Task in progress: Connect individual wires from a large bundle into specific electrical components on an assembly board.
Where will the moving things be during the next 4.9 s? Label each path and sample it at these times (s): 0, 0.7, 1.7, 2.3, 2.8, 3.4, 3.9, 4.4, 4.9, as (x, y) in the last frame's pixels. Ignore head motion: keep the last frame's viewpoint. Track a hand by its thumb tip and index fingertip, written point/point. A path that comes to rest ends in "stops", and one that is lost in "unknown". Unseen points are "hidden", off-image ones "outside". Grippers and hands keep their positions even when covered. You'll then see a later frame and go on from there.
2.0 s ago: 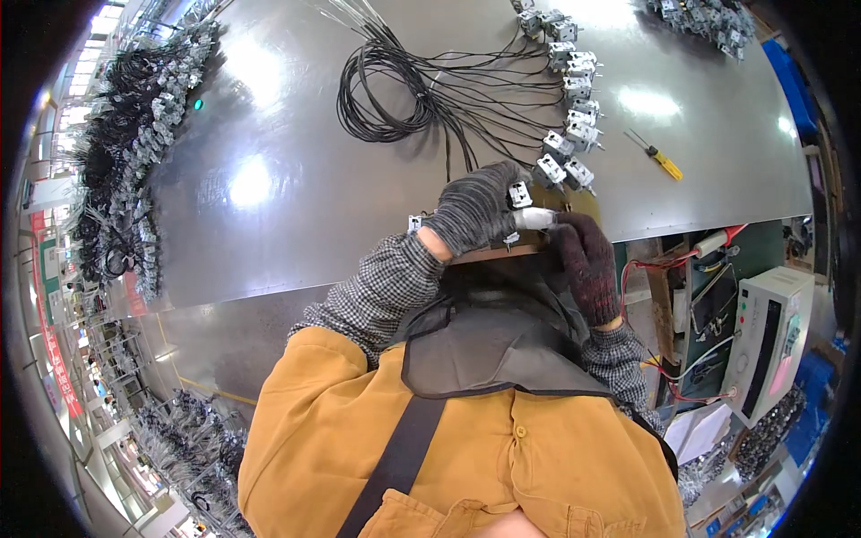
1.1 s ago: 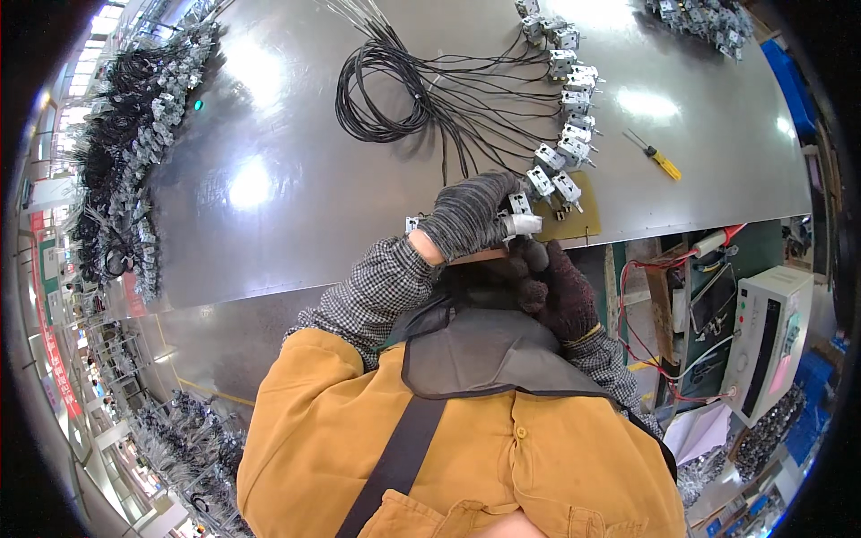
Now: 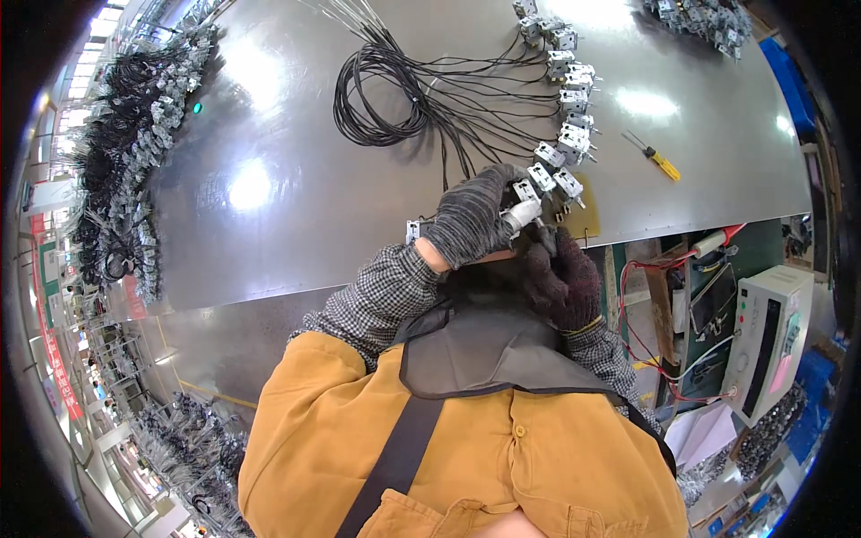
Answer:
small metal adjusting knob: (543, 231) (547, 211) (528, 246) (538, 240) (554, 210) hidden hidden (531, 245) (549, 231)
left hand: (535, 216)/(516, 181) (527, 218)/(505, 189) (534, 234)/(506, 199) (537, 221)/(510, 191) (509, 218)/(497, 189) (525, 221)/(509, 195) (529, 231)/(513, 198) (536, 229)/(511, 199) (526, 229)/(510, 180)
right hand: (553, 249)/(545, 243) (563, 215)/(552, 210) (535, 254)/(531, 245) (552, 248)/(537, 244) (555, 228)/(535, 227) (532, 252)/(536, 237) (526, 255)/(522, 243) (530, 256)/(530, 246) (563, 235)/(544, 244)

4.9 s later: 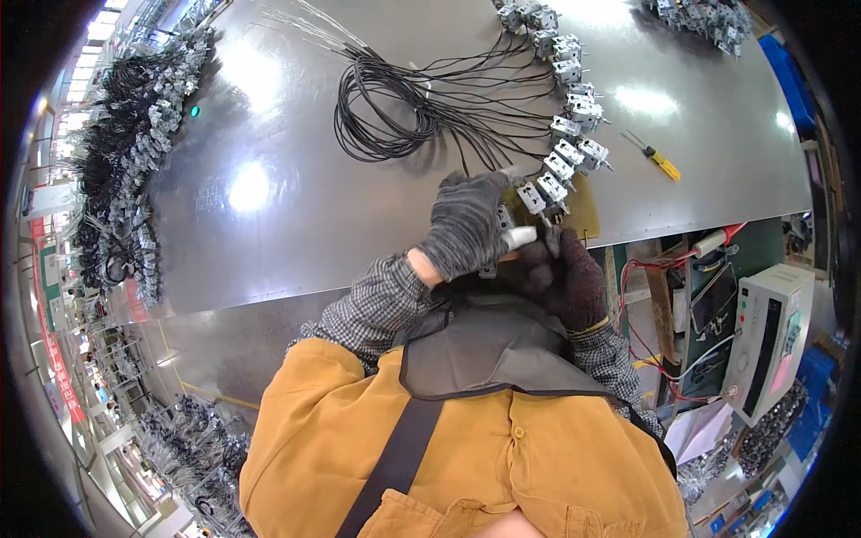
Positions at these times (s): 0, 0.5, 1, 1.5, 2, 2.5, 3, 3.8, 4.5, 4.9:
small metal adjusting knob: (550, 233) (543, 217) (538, 229) (533, 241) (528, 252) (528, 247) (528, 242) (529, 238) (529, 249) (531, 247)
left hand: (527, 231)/(512, 181) (518, 237)/(507, 200) (524, 239)/(507, 198) (524, 232)/(506, 199) (529, 237)/(510, 201) (533, 230)/(511, 197) (503, 283)/(502, 225) (528, 224)/(506, 200) (528, 239)/(504, 203) (533, 236)/(507, 201)
right hand: (565, 237)/(546, 246) (561, 221)/(550, 212) (526, 262)/(531, 243) (516, 267)/(528, 242) (529, 264)/(526, 253) (525, 265)/(543, 238) (552, 240)/(525, 239) (538, 259)/(542, 235) (527, 262)/(532, 250) (528, 255)/(537, 239)

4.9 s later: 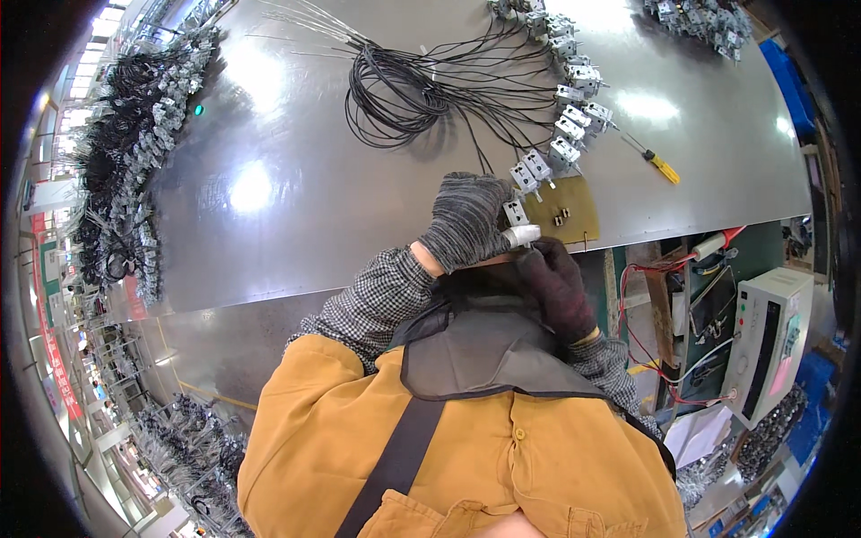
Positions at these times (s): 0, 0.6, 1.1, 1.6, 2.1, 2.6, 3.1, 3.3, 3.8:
coiled black wire bundle with metal switches: (474, 97) (470, 97) (474, 102) (475, 101) (474, 98) (477, 96) (468, 90) (445, 89) (223, 156)
left hand: (530, 237)/(505, 201) (489, 233)/(486, 193) (518, 224)/(505, 197) (527, 236)/(509, 200) (530, 235)/(511, 197) (528, 203)/(509, 148) (400, 101)/(375, 102) (365, 89)/(367, 81) (140, 161)/(138, 157)
right hand: (526, 255)/(535, 239) (552, 242)/(522, 248) (548, 242)/(546, 228) (522, 260)/(518, 252) (530, 255)/(522, 252) (535, 253)/(516, 249) (541, 252)/(520, 249) (537, 252)/(521, 247) (515, 249)/(503, 246)

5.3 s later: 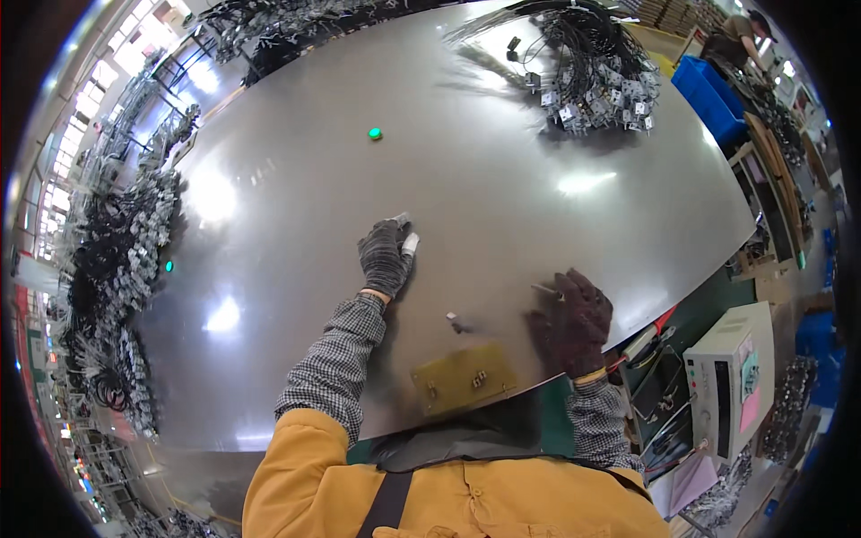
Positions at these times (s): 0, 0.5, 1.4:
left hand: (412, 234)/(404, 219) (453, 127)/(440, 105) (525, 45)/(508, 28)
right hand: (542, 308)/(557, 286) (568, 284)/(573, 278) (566, 304)/(574, 290)

